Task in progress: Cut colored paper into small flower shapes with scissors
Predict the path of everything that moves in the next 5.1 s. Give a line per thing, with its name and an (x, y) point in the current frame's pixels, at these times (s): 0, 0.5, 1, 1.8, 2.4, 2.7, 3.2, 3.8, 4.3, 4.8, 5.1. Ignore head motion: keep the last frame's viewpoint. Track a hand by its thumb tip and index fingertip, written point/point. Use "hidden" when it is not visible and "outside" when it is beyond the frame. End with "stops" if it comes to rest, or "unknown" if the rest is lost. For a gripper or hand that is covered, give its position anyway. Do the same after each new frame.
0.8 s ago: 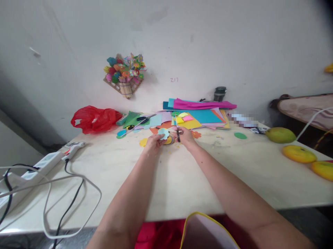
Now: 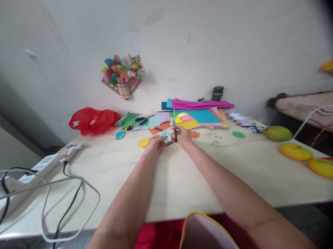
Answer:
light blue paper flower: (165, 136) (162, 132) stops
black-handled scissors: (175, 129) (176, 130) (176, 137) stops
left hand: (167, 137)/(166, 135) (163, 134)/(161, 133) (161, 134)/(159, 132) stops
right hand: (169, 133)/(173, 129) (170, 132)/(174, 129) (173, 137)/(176, 142) (170, 142)/(175, 143) stops

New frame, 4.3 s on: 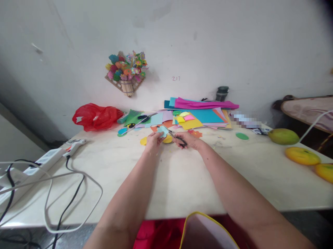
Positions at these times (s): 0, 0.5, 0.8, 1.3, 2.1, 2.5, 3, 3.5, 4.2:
right hand: (171, 141)/(175, 142) (172, 141)/(175, 143) (172, 142)/(175, 143) (172, 143)/(175, 144) (172, 143)/(174, 143) (172, 143)/(173, 142) (172, 143)/(173, 141) (170, 139)/(171, 139) (164, 138)/(168, 138)

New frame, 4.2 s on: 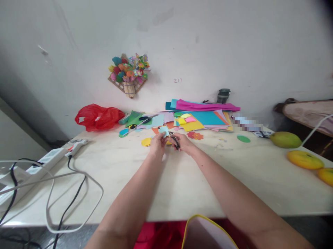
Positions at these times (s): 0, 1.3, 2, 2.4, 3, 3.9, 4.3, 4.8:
light blue paper flower: (164, 130) (163, 131) (162, 132) (166, 135) (170, 138) (164, 129) stops
black-handled scissors: (172, 137) (170, 138) (171, 138) (181, 131) (179, 130) (172, 135) stops
left hand: (165, 133)/(163, 132) (164, 134)/(164, 133) (163, 134)/(162, 132) (165, 136)/(165, 134) (171, 140)/(170, 137) (165, 131)/(163, 134) stops
right hand: (166, 139)/(169, 140) (161, 140)/(166, 141) (162, 140)/(168, 141) (174, 133)/(177, 131) (174, 136)/(176, 130) (166, 136)/(168, 137) stops

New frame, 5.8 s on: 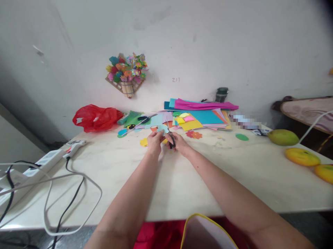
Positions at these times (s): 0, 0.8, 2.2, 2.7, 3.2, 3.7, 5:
light blue paper flower: (163, 129) (163, 131) (165, 134) (164, 135) (164, 136) (164, 137) (164, 133)
black-handled scissors: (171, 135) (172, 137) (178, 139) (178, 139) (179, 140) (180, 140) (175, 138)
left hand: (164, 131)/(161, 133) (163, 132)/(161, 133) (166, 136)/(163, 135) (165, 136)/(163, 135) (164, 138)/(164, 136) (164, 139)/(164, 136) (164, 134)/(163, 132)
right hand: (164, 134)/(167, 138) (166, 135)/(168, 139) (173, 142)/(176, 144) (173, 143)/(176, 144) (174, 144)/(177, 145) (176, 146)/(175, 145) (170, 138)/(174, 142)

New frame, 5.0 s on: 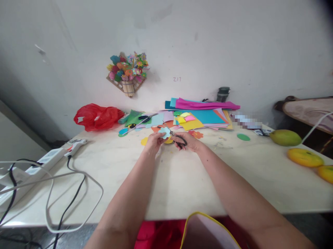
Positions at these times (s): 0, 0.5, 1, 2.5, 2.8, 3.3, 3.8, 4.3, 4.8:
light blue paper flower: (165, 132) (165, 131) (165, 131) (165, 131) (165, 130) (165, 131) (167, 134) (172, 141) (169, 133)
black-handled scissors: (175, 138) (175, 137) (175, 137) (174, 136) (174, 136) (173, 137) (181, 130) (179, 132) (179, 129)
left hand: (165, 134)/(164, 132) (166, 132)/(164, 132) (166, 132)/(163, 132) (166, 132)/(163, 132) (166, 132)/(163, 132) (165, 132)/(163, 132) (167, 135)/(165, 134) (173, 141)/(170, 140) (171, 134)/(169, 134)
right hand: (171, 138)/(174, 141) (170, 136)/(172, 140) (169, 137)/(172, 141) (167, 137)/(172, 139) (166, 138)/(171, 139) (165, 140)/(169, 139) (173, 133)/(177, 130) (174, 138)/(174, 132) (171, 131)/(175, 128)

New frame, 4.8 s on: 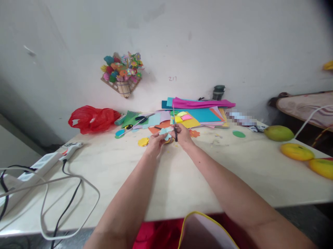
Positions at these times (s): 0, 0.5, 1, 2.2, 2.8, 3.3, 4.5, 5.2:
light blue paper flower: (166, 133) (162, 131) (162, 133) (162, 135) (163, 136) (163, 135) (171, 139) (167, 132)
black-handled scissors: (175, 129) (176, 135) (177, 137) (177, 138) (180, 139) (184, 132) (182, 144) (182, 144)
right hand: (167, 131)/(172, 128) (172, 136)/(176, 140) (171, 141)/(175, 142) (172, 143)/(175, 143) (175, 143)/(177, 144) (180, 138)/(185, 137) (168, 133)/(178, 138) (171, 138)/(170, 137)

